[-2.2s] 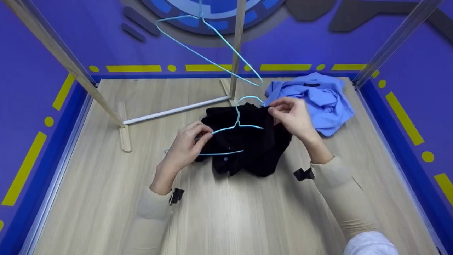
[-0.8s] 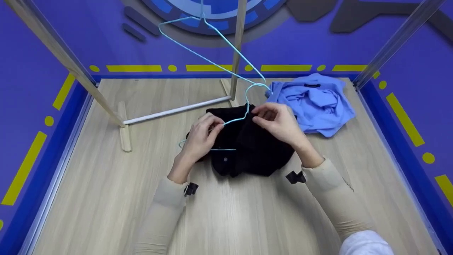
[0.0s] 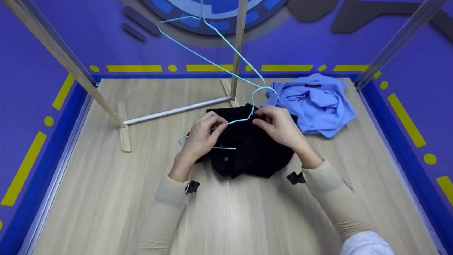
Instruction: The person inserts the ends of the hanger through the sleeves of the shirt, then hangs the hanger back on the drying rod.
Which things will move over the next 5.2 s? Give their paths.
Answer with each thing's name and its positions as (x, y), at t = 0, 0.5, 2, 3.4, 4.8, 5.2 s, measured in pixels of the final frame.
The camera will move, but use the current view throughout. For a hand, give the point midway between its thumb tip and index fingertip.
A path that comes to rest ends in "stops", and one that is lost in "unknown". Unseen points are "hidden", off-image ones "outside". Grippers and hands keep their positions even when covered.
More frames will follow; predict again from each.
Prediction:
light blue wire hanger: (245, 127) (248, 124) (255, 114) (262, 110) (260, 117) (256, 120)
left hand: (229, 127) (223, 122) (217, 133) (204, 124) (188, 111) (187, 108)
right hand: (256, 121) (259, 118) (267, 110) (274, 109) (272, 117) (264, 118)

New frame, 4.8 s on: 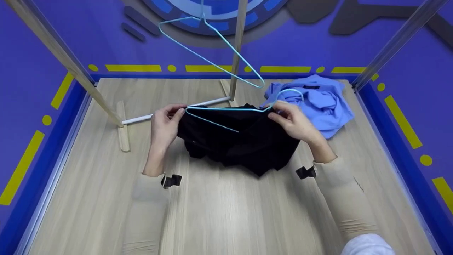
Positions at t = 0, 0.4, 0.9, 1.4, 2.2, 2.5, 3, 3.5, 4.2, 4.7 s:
light blue wire hanger: (259, 117) (255, 120) (256, 116) (253, 117) (251, 118) (249, 118) (248, 118) (249, 118) (251, 120) (247, 114)
left hand: (188, 111) (186, 108) (191, 109) (206, 118) (231, 127) (240, 130) (251, 132) (237, 122) (216, 114) (207, 111)
right hand: (271, 118) (263, 118) (265, 112) (263, 114) (260, 111) (258, 112) (254, 113) (256, 113) (261, 114) (269, 109)

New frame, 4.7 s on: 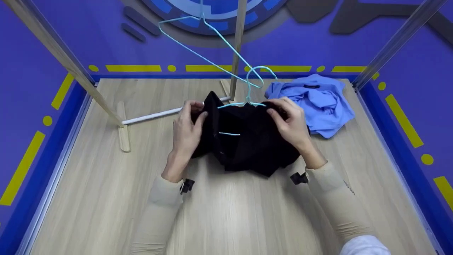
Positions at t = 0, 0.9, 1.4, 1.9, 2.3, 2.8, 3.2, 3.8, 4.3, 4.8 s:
black button-up shirt: (243, 137) (243, 139) (244, 138) (244, 138) (244, 138) (242, 138) (241, 137) (230, 134) (218, 127) (205, 119)
light blue wire hanger: (247, 113) (246, 115) (243, 114) (241, 118) (241, 116) (242, 116) (239, 115) (218, 108) (197, 98) (174, 89)
left hand: (208, 111) (214, 119) (211, 116) (205, 115) (214, 119) (209, 126) (204, 127) (184, 123) (167, 120) (148, 117)
right hand: (270, 108) (276, 111) (278, 109) (276, 111) (272, 113) (274, 112) (274, 114) (280, 114) (283, 118) (281, 124)

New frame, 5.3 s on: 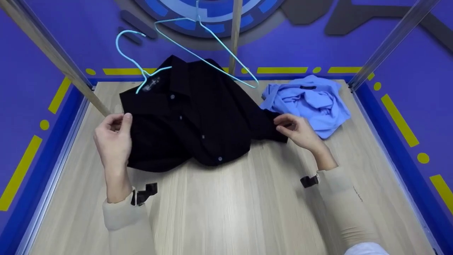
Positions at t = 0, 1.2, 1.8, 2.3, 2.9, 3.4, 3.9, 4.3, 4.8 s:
black button-up shirt: (190, 115) (176, 104) (174, 99) (170, 96) (168, 99) (168, 99) (160, 99) stops
light blue wire hanger: (152, 84) (125, 61) (123, 49) (120, 40) stops
left hand: (133, 118) (116, 106) (113, 96) (109, 87) (104, 84) (104, 87) (110, 87) (145, 100) (197, 120)
right hand: (278, 128) (279, 130) (279, 131) (279, 132) (289, 126) (303, 114) (307, 115) (308, 115) (304, 122)

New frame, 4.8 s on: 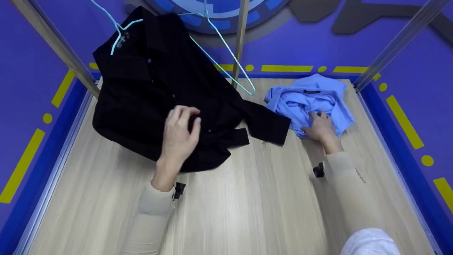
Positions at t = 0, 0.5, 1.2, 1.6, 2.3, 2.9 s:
light blue shirt: (311, 106) (308, 111) (293, 117) (284, 120) (275, 123) (268, 128)
left hand: (201, 117) (220, 136) (228, 143) (231, 143) (233, 135) (235, 134)
right hand: (308, 121) (305, 128) (292, 138) (284, 143) (275, 147) (267, 155)

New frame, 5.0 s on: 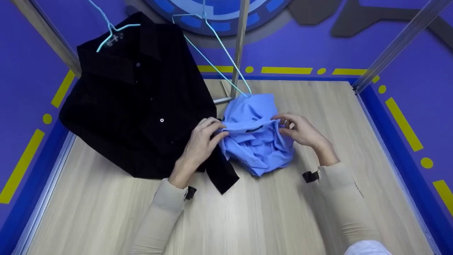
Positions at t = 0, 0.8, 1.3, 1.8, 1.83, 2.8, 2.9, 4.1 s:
left hand: (230, 133) (227, 125) (226, 129) (223, 124) (222, 124) (213, 111) (215, 111) (238, 83)
right hand: (278, 127) (286, 125) (291, 116) (287, 114) (286, 115) (289, 121) (289, 120) (288, 115)

